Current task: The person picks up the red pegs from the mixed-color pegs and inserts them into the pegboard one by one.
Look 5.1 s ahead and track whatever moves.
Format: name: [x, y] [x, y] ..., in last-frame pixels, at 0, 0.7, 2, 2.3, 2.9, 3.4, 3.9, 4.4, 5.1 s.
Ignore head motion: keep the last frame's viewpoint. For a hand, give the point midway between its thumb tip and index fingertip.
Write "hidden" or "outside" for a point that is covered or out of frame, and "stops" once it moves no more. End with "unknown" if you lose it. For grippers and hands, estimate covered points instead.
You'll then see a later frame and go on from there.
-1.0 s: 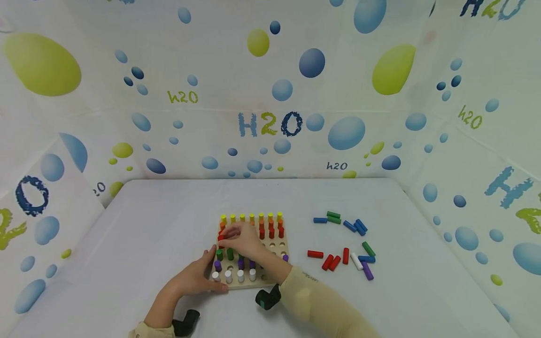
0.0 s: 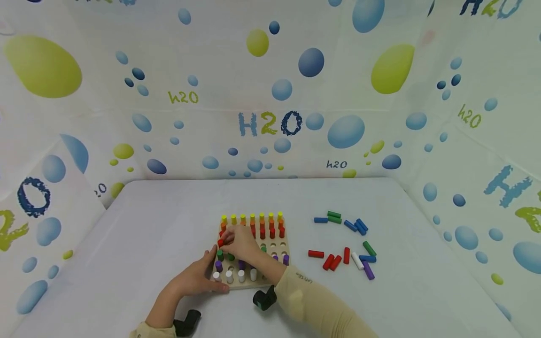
red peg: [316, 253] [316, 253] [316, 253] [316, 253] [315, 254] [313, 252] [311, 243] [304, 235] [280, 229]
right hand: [215, 245] [230, 235] [294, 235] [299, 240] [304, 255] [304, 256] [302, 245] [296, 235] [273, 229]

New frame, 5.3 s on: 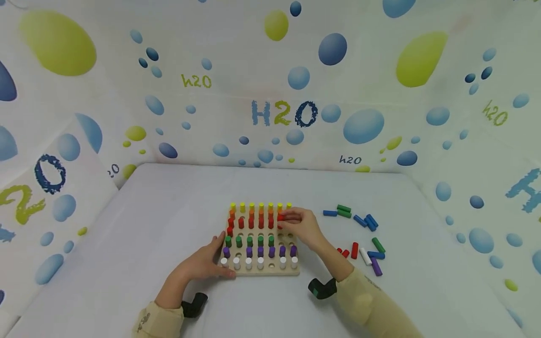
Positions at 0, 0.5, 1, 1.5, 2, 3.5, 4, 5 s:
red peg: [280, 221] [260, 220] [241, 223] [240, 226] [240, 228] [242, 233] stops
right hand: [273, 219] [253, 219] [235, 224] [231, 226] [233, 227] [242, 223] [264, 224] [318, 240]

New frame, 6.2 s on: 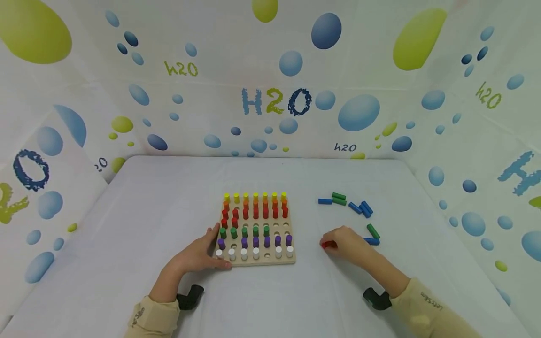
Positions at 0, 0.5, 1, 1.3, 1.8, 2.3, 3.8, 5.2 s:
red peg: [327, 244] [319, 226] [302, 213] [285, 211] [261, 212] [246, 214] [246, 221] [246, 221]
right hand: [317, 247] [309, 228] [294, 213] [276, 211] [254, 213] [239, 214] [266, 214] [329, 245]

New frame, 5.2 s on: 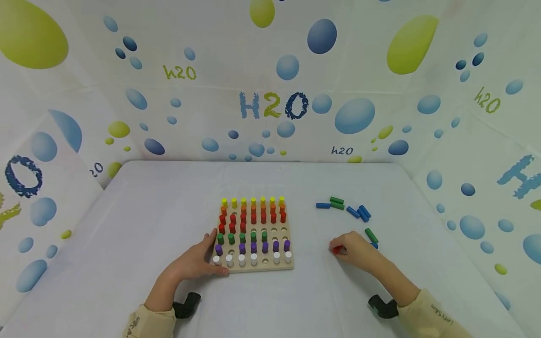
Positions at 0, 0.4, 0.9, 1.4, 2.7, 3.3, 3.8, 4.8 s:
red peg: [336, 250] [336, 249] [335, 243] [325, 229] [272, 220] [255, 224] stops
right hand: [327, 252] [326, 253] [325, 247] [316, 231] [266, 219] [248, 222] [247, 226] [289, 226]

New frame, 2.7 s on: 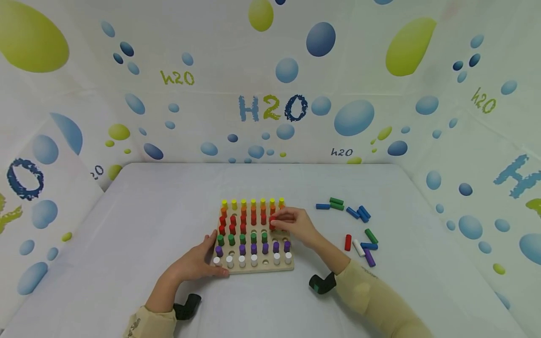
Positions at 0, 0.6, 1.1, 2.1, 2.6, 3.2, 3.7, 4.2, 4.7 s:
red peg: [272, 221] [255, 225] stops
red peg: [347, 242] [347, 242] [347, 242] [347, 242] [347, 242] [350, 246] [349, 246] [346, 241] [341, 229]
right hand: [266, 220] [248, 223] [248, 227] [289, 227] [323, 234] [339, 249] [340, 249] [336, 243] [333, 228]

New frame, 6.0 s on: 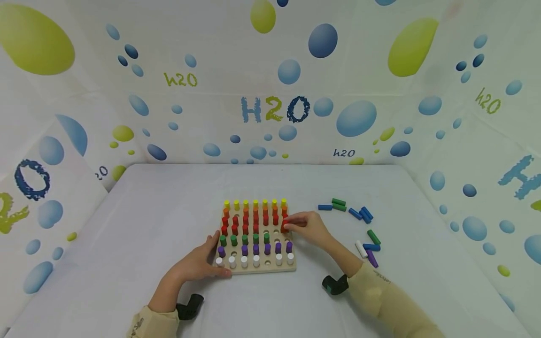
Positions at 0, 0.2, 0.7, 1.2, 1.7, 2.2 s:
red peg: [285, 224] [277, 226] [269, 226] stops
right hand: [278, 224] [272, 225] [262, 226] stops

